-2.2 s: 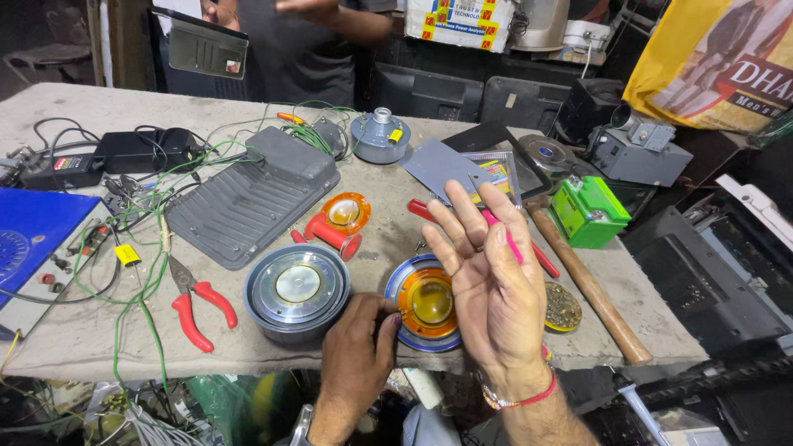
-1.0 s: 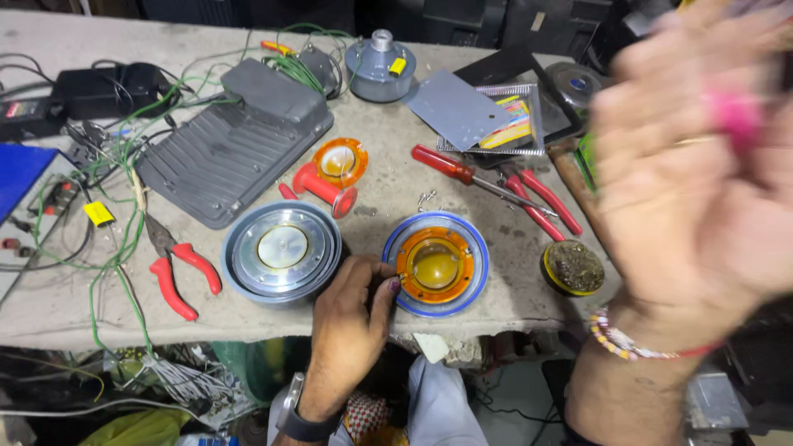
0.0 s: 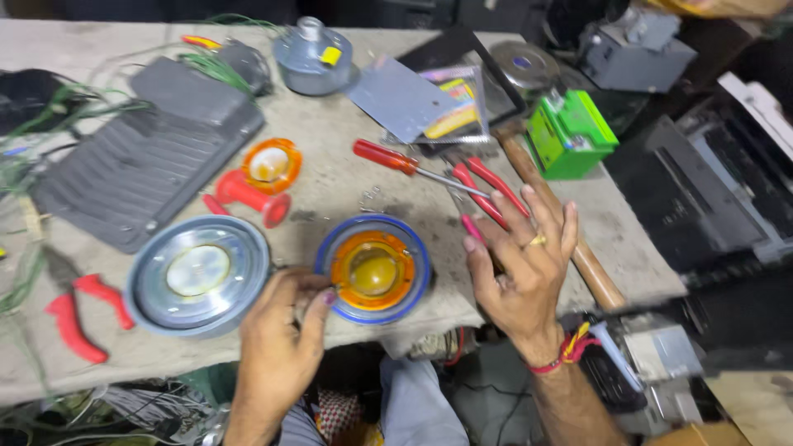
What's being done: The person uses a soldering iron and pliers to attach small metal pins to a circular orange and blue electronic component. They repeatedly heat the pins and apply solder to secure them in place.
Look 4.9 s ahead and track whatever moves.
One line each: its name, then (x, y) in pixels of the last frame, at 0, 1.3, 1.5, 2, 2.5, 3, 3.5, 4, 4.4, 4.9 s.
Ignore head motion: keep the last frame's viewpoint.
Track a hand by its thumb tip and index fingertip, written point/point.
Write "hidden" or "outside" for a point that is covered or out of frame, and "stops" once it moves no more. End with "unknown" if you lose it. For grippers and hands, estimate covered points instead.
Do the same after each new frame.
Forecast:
red solder spool: (253, 198) (232, 188) (244, 153) (442, 173) (460, 170) (439, 195) (456, 175) (448, 175) (432, 199) (432, 202)
right hand: (471, 240)/(476, 219) (254, 195)/(238, 175) (251, 170)/(252, 134) (461, 176)/(452, 158) (458, 212)/(415, 188) (448, 220)/(433, 195) (461, 193)/(477, 164) (440, 203)/(452, 186) (431, 226)/(432, 199) (449, 240)/(454, 226)

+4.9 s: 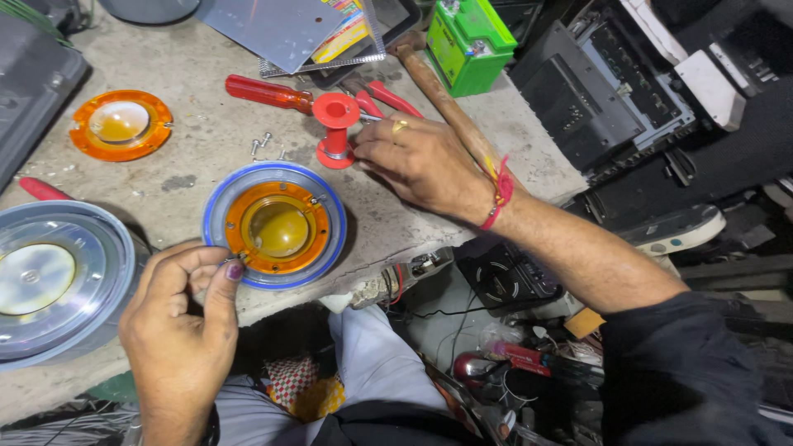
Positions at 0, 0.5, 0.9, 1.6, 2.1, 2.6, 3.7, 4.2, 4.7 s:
light blue soldering iron: hidden hidden (529, 253) (613, 220) (567, 152) (559, 146) (567, 129) (564, 130) (558, 132)
right hand: (363, 172)/(366, 155) (421, 190)/(422, 142) (556, 252)/(521, 249) (637, 215)/(619, 214) (575, 121)/(571, 149) (566, 117)/(569, 146) (575, 95)/(573, 127) (570, 97)/(571, 128) (566, 99)/(567, 130)

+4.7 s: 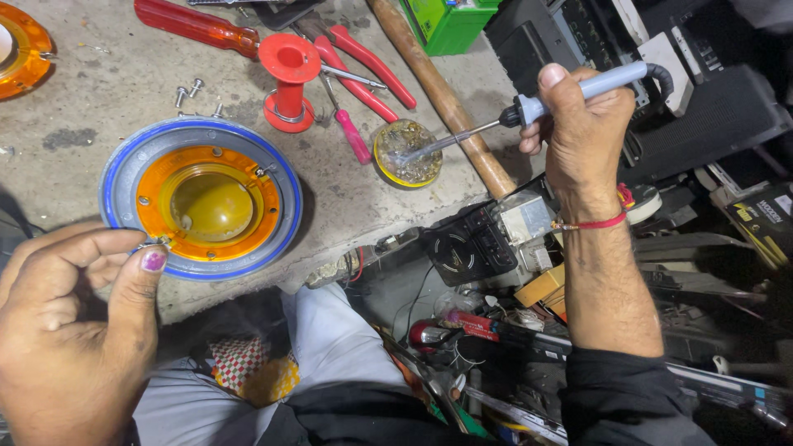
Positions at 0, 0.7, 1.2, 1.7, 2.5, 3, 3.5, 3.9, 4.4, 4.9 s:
light blue soldering iron: (540, 105) (547, 105) (549, 106) (542, 106) (535, 108) (573, 116) (449, 241) (383, 280) (350, 291) (322, 325)
left hand: (151, 262)/(129, 245) (152, 264)/(127, 248) (153, 258)/(128, 247) (148, 261)/(127, 247) (155, 246)/(128, 246) (154, 243)/(134, 227) (152, 243)/(132, 228) (147, 244)/(131, 233) stops
right hand: (553, 69)/(549, 105) (563, 66)/(556, 103) (564, 66)/(557, 104) (556, 66)/(549, 105) (549, 71)/(544, 109) (596, 84)/(575, 124) (474, 241)/(460, 226) (381, 287)/(403, 252) (335, 301)/(362, 266) (308, 331)/(333, 302)

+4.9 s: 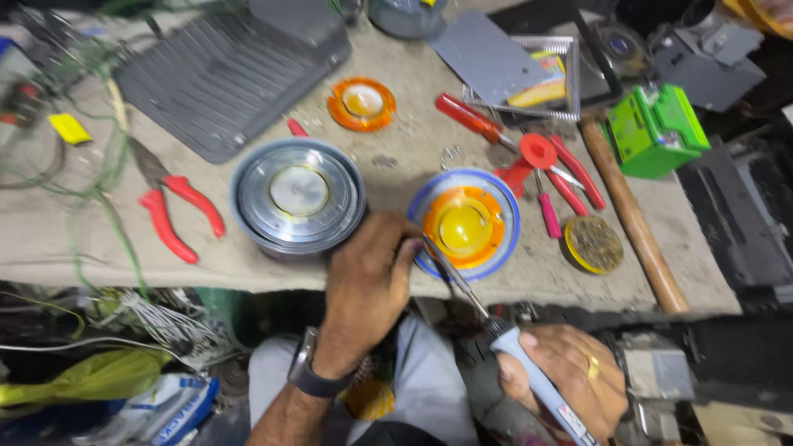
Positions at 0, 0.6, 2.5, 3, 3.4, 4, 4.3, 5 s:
light blue soldering iron: (515, 352) (514, 334) hidden outside (671, 356) (647, 338) stops
left hand: (416, 243)/(413, 231) (416, 239)/(412, 228) (414, 241)/(413, 230) (397, 251)/(392, 243) (408, 244)/(402, 237) (413, 237)/(410, 223) (414, 242)/(410, 231) (397, 249)/(390, 242)
right hand: (501, 352)/(532, 338) (503, 332)/(529, 320) unknown

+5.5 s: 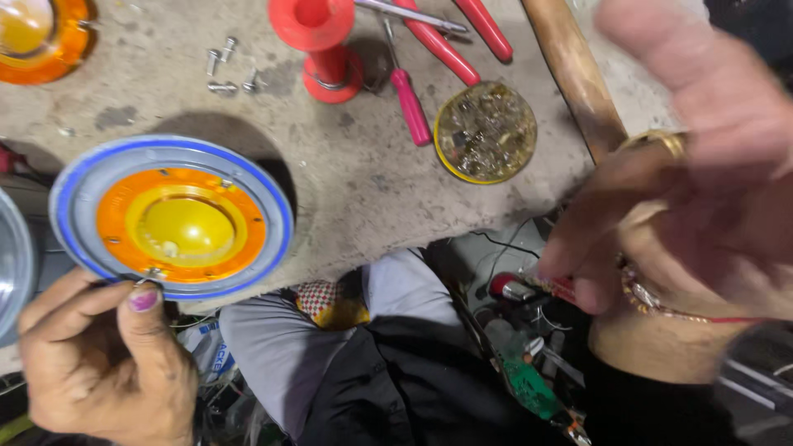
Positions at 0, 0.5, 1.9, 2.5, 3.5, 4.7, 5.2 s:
red-handled scalpel: (10, 162) (10, 162) outside (445, 241) (520, 218) (343, 275) (311, 260)
left hand: (144, 291)/(125, 290) (160, 272)/(145, 269) (146, 275)/(115, 260) (163, 257)/(142, 238) (169, 218)/(148, 203) (167, 226)/(159, 214) (174, 219)/(160, 211)
right hand: (628, 278)/(582, 224) (469, 299)/(393, 214) outside (409, 233)/(427, 218) (484, 199)/(488, 193) (280, 266)/(276, 255) (241, 256)/(240, 243)

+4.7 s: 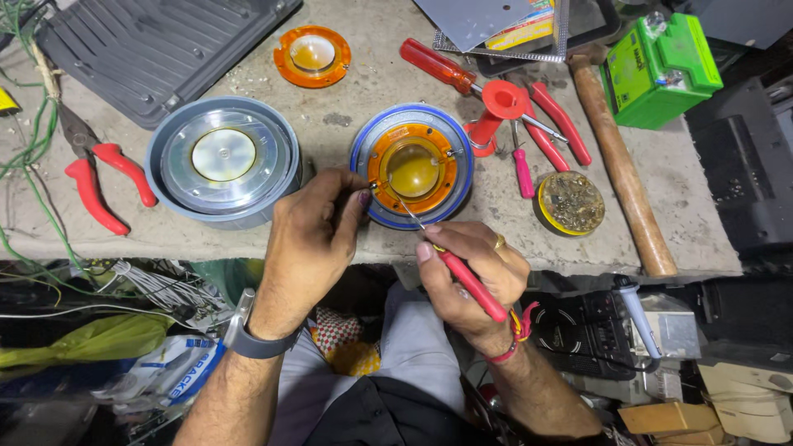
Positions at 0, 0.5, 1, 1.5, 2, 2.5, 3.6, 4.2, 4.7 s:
red-handled scalpel: (458, 270) (438, 252) (426, 262) (425, 262) (438, 259) (439, 256) (563, 295) (558, 212) (521, 187)
left hand: (363, 193)/(362, 184) (360, 193)/(354, 186) (354, 196)/(351, 188) (355, 199)/(349, 187) (358, 198)/(354, 186) (358, 195)/(353, 186) (477, 226)/(490, 181) (429, 229)/(393, 88) (393, 226)/(384, 97)
right hand: (426, 245)/(436, 232) (402, 230)/(416, 217) (394, 233)/(406, 223) (396, 235)/(402, 224) (401, 231)/(410, 219) (400, 228)/(410, 215) (533, 263)/(557, 249) (518, 196)/(544, 169) (473, 180)/(498, 156)

